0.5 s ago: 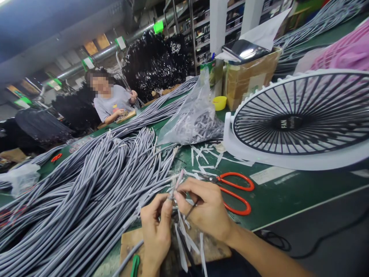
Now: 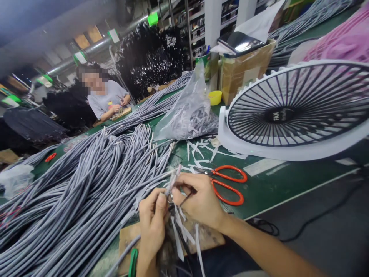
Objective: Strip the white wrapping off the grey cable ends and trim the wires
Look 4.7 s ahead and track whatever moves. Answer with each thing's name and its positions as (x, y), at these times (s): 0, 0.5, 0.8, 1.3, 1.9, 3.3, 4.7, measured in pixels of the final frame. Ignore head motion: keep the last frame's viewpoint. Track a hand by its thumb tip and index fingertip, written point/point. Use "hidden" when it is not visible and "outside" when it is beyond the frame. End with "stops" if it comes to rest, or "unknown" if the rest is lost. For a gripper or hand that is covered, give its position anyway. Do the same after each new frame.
grey cable with white-wrapped end: (168, 191) (165, 192) (165, 186) (166, 190) (152, 204) (159, 187) (165, 194)
left hand: (165, 191)/(171, 205) (161, 190)/(160, 209) (165, 189)/(167, 191) (161, 191)/(169, 198) (156, 206)/(158, 207) (159, 187)/(160, 204) (164, 195)/(170, 200)
right hand: (176, 186)/(179, 198) (165, 191)/(168, 189) (168, 182)/(168, 190) (175, 174)/(176, 186) (211, 155)/(209, 154) (172, 185)/(175, 204) (172, 191)/(179, 212)

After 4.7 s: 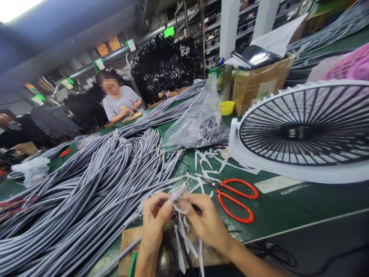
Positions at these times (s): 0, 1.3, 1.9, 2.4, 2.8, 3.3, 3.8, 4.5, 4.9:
grey cable with white-wrapped end: (171, 200) (172, 200) (171, 201) (175, 202) (177, 195) (167, 194) (169, 193) (161, 194) (180, 209)
left hand: (170, 201)/(175, 207) (168, 199)/(166, 218) (167, 201)/(169, 217) (172, 194)/(165, 216) (178, 195)/(180, 205) (167, 196)/(171, 197) (172, 196)/(172, 194) (159, 190)/(159, 206) (182, 206)/(182, 216)
right hand: (178, 198)/(184, 220) (175, 203)/(187, 223) (177, 201)/(187, 221) (171, 207)/(179, 214) (194, 183)/(193, 196) (216, 173)/(210, 182) (174, 207)/(173, 213) (169, 274)/outside (177, 218)/(174, 182)

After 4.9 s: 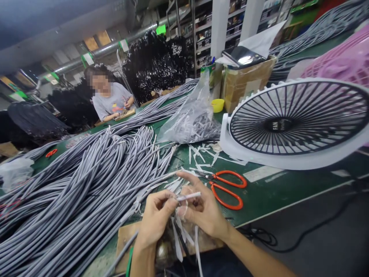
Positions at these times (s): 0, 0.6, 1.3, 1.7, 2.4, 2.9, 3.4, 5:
grey cable with white-wrapped end: (178, 199) (177, 216) (175, 198) (172, 197) (162, 187) (163, 188) (164, 191) (167, 204)
thin dark metal pick: hidden (201, 202) (198, 195) (198, 200) (197, 211) (193, 200) (189, 197) (212, 223)
left hand: (180, 196)/(179, 206) (175, 212)/(178, 225) (173, 197)/(173, 209) (168, 188)/(167, 195) (164, 189)/(164, 189) (165, 191)/(166, 192) (171, 191)/(169, 200) (159, 182)/(159, 198)
right hand: (175, 208)/(171, 175) (179, 213)/(181, 214) (177, 196)/(187, 207) (187, 201)/(194, 213) (181, 187)/(178, 189) (176, 185)/(169, 186) (176, 186)/(167, 188) (181, 210)/(172, 209)

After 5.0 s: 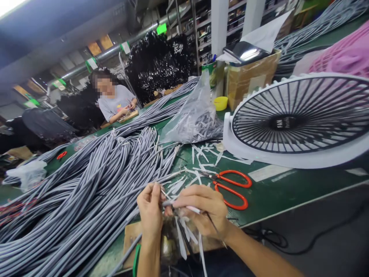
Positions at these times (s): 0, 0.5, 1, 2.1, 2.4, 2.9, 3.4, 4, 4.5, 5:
grey cable with white-wrapped end: (168, 203) (162, 207) (177, 197) (173, 192) (171, 195) (173, 196) (174, 196) (171, 194) (172, 189) (171, 186)
thin dark metal pick: (211, 222) (207, 223) (218, 192) (201, 192) (212, 189) (207, 190) (206, 191) (208, 190) (199, 194) hidden
left hand: (161, 182)/(161, 197) (141, 178)/(152, 185) (178, 197)/(179, 197) (174, 193)/(178, 193) (173, 194)/(179, 192) (175, 196)/(180, 196) (175, 200)/(180, 200) (171, 196)/(175, 196) (171, 192)/(174, 189) (169, 193)/(172, 186)
right hand: (181, 209)/(173, 208) (177, 212)/(170, 213) (190, 178)/(184, 186) (172, 185)/(175, 192) (182, 177)/(185, 185) (175, 185)/(181, 191) (173, 188)/(178, 195) (179, 180)/(184, 193) (180, 184)/(182, 198) (181, 183)/(178, 184)

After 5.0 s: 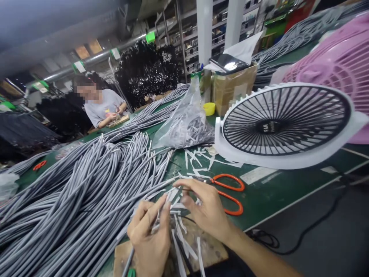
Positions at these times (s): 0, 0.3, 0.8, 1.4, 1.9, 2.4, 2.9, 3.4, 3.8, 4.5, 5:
grey cable with white-wrapped end: (166, 197) (166, 198) (166, 199) (166, 199) (168, 199) (171, 203) (166, 203) (168, 205) (167, 204) (169, 205) (173, 209)
left hand: (164, 205)/(167, 197) (164, 205)/(165, 196) (163, 204)/(167, 197) (162, 206)/(166, 198) (163, 206)/(168, 198) (167, 206)/(172, 202) (166, 204)/(170, 199) (165, 207)/(168, 205) (164, 205)/(168, 202) (164, 208)/(170, 203) (167, 209)/(174, 207)
right hand: (178, 194)/(173, 194) (182, 189)/(176, 192) (179, 190)/(174, 192) (179, 190)/(175, 192) (180, 190)/(178, 196) (183, 193)/(181, 198) (183, 214)/(184, 227) (183, 197)/(180, 199) (181, 196)/(180, 199) (180, 195)/(175, 201) (182, 194)/(179, 203)

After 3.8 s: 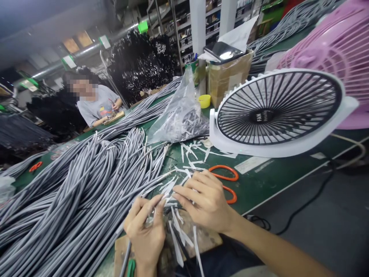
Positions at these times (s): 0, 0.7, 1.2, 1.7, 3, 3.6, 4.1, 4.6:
grey cable with white-wrapped end: (163, 198) (165, 199) (169, 202) (164, 196) (169, 200) (171, 201) (169, 200) (175, 204)
thin dark metal pick: hidden hidden hidden (190, 198) (192, 200) (195, 200) (194, 199) (199, 201)
left hand: (160, 199)/(163, 196) (161, 202)/(166, 197) (163, 203)/(170, 200) (161, 199)/(165, 194) (167, 202)/(171, 204) (170, 203)/(173, 208) (166, 202)/(171, 208) (175, 205)/(179, 211)
right hand: (176, 190)/(175, 192) (175, 189)/(171, 194) (176, 187)/(174, 196) (172, 194)/(173, 203) (170, 198)/(182, 207) (174, 199)/(185, 206) (175, 192)/(171, 192) (182, 192)/(197, 207)

